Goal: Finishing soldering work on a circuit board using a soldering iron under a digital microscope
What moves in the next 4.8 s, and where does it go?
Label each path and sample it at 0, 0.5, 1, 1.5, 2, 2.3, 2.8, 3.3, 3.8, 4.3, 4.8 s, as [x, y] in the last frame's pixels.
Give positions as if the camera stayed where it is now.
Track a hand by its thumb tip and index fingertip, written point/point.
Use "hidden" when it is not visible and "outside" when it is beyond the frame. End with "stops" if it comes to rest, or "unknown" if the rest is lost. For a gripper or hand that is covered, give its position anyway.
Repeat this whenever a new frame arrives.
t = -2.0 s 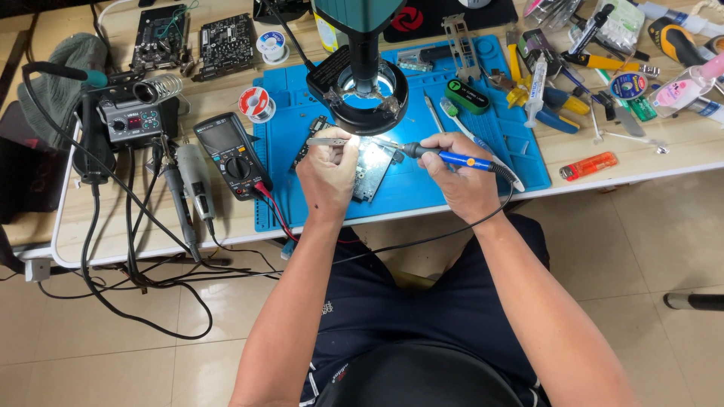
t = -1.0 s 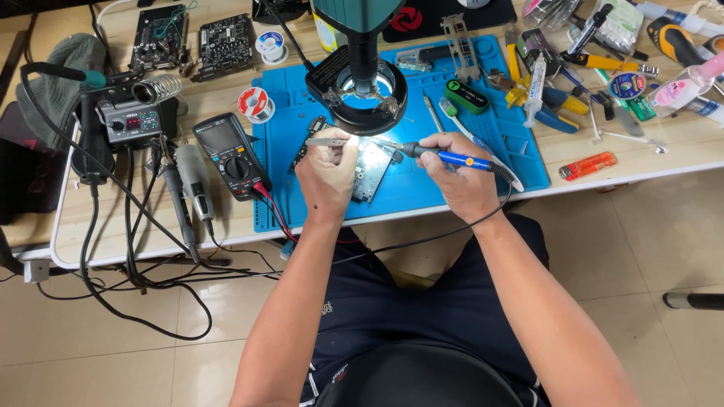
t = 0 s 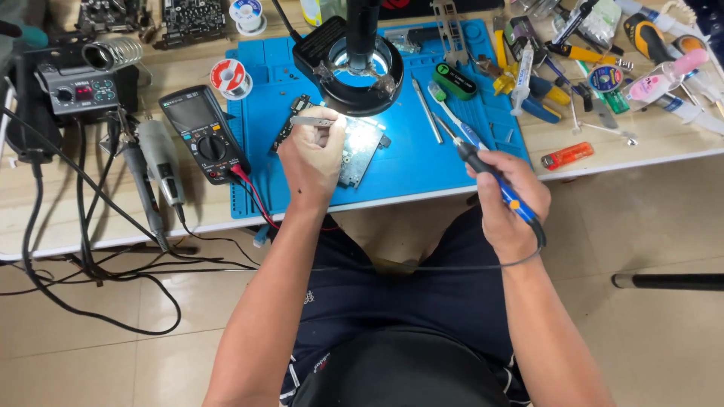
blue soldering iron: [493, 177] [489, 204] [469, 156] [479, 150] [492, 139] [491, 142] [486, 150] [505, 149] [456, 164] [440, 157] [434, 158]
right hand: [482, 170]/[477, 156] [480, 198]/[478, 184] [459, 151]/[456, 135] [471, 145]/[469, 131] [483, 131]/[479, 121] [484, 135]/[483, 122] [477, 141]/[471, 131] [495, 136]/[484, 129] [441, 153]/[433, 145] [425, 149]/[416, 143] [421, 152]/[411, 144]

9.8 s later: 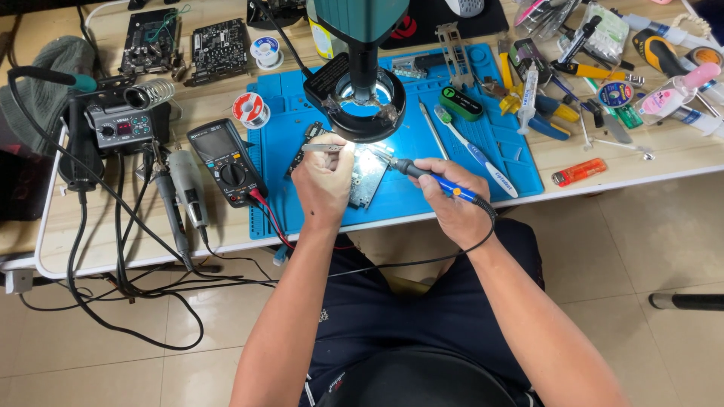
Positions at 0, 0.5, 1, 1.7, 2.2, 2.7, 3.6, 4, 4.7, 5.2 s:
blue soldering iron: [434, 180] [434, 180] [436, 178] [444, 174] [464, 159] [468, 164] [473, 173] [458, 159] [436, 161] [413, 155]
right hand: [418, 174]/[413, 164] [417, 174]/[412, 165] [420, 172]/[414, 162] [431, 168]/[427, 155] [459, 155]/[452, 142] [462, 161]/[455, 148] [466, 166]/[460, 156] [445, 147]/[435, 140] [419, 159]/[411, 141] [391, 175]/[394, 139]

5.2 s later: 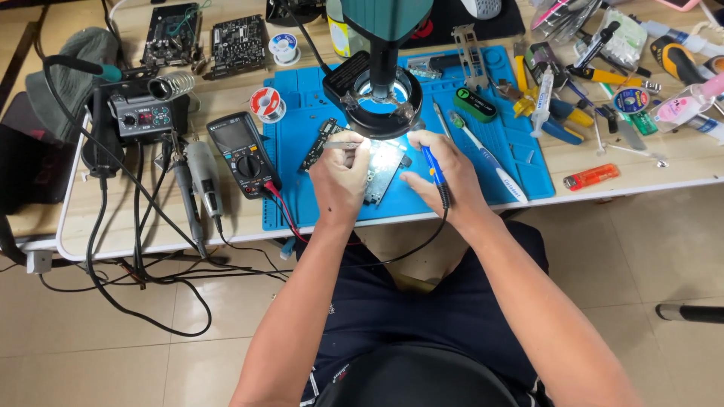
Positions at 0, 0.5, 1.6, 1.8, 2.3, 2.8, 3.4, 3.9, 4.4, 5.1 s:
blue soldering iron: [428, 153] [419, 152] [416, 158] [417, 160] [445, 158] [454, 160] [454, 164] [452, 167] stops
right hand: [404, 172]/[409, 137] [395, 175]/[406, 144] [391, 177]/[400, 142] [392, 176]/[400, 142] [432, 153]/[422, 138] [441, 146]/[433, 144] [440, 152]/[434, 150] [441, 156]/[435, 155] stops

